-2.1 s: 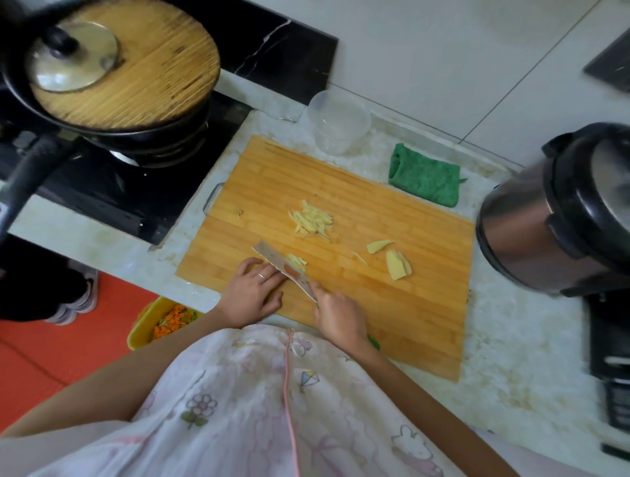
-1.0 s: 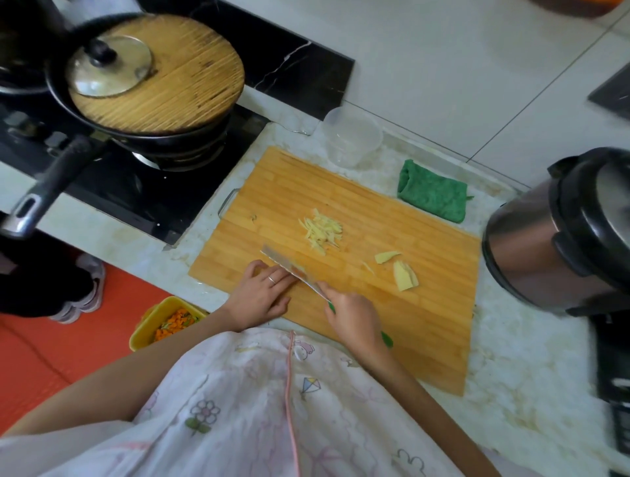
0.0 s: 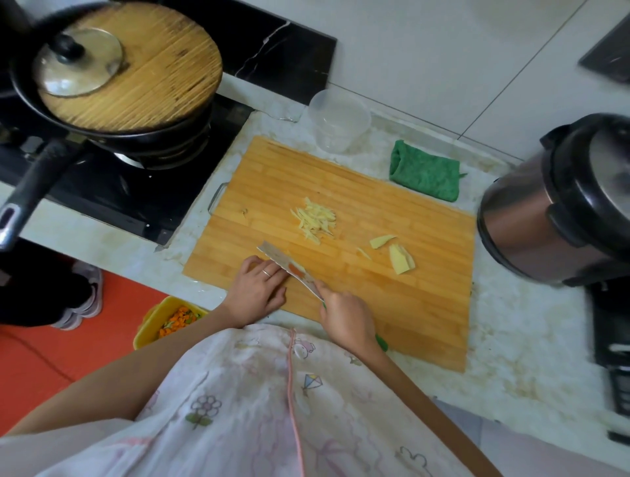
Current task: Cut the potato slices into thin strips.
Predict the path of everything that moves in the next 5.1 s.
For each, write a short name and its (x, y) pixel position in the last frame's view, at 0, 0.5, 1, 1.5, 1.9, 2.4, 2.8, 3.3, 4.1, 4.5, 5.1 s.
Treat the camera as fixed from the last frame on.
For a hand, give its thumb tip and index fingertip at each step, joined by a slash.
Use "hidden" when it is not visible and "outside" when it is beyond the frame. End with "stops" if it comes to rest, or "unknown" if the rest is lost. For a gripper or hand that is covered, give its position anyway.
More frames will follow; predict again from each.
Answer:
green-handled kitchen knife: (303, 277) (301, 273) (294, 268) (297, 269) (298, 270) (298, 273) (296, 270) stops
right hand: (324, 298)/(314, 273) (321, 291)/(312, 267) (317, 285)/(308, 263) (318, 286)/(308, 264) (318, 286)/(309, 265) (321, 291)/(309, 267) (319, 289)/(307, 265) stops

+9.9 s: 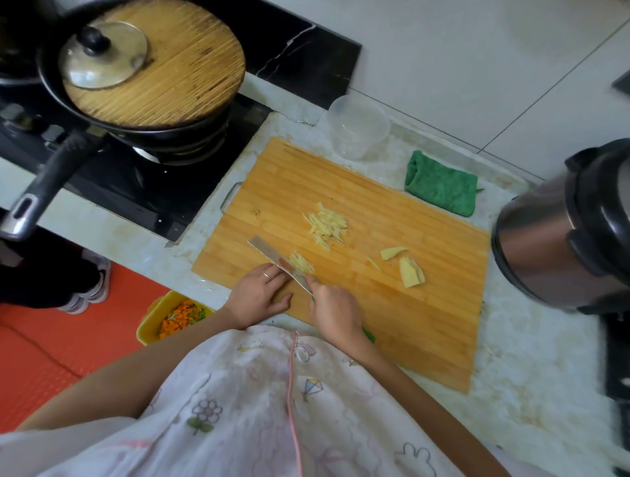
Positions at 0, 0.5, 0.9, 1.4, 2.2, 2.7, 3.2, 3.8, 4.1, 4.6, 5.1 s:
green-handled kitchen knife: (293, 272) (294, 276) (294, 273) (292, 274) (302, 269) (311, 265) (342, 253) (353, 266) (365, 266) (363, 251) (304, 282)
left hand: (291, 289)/(293, 269) (292, 285)/(292, 269) (291, 284)/(293, 267) (289, 289)/(291, 267) (291, 289)/(292, 270) (288, 281)/(292, 271) (268, 229)/(267, 229) (339, 235)/(342, 235) (333, 219)/(337, 219) (304, 221)/(302, 223) (276, 290)/(292, 272)
right hand: (314, 290)/(305, 267) (315, 293)/(305, 270) (313, 292)/(305, 266) (312, 290)/(304, 265) (319, 287)/(309, 270) (337, 283)/(326, 288) (369, 278)/(363, 253) (390, 294)/(377, 268) (393, 295)/(387, 272) (371, 278)/(369, 265) (324, 301)/(316, 274)

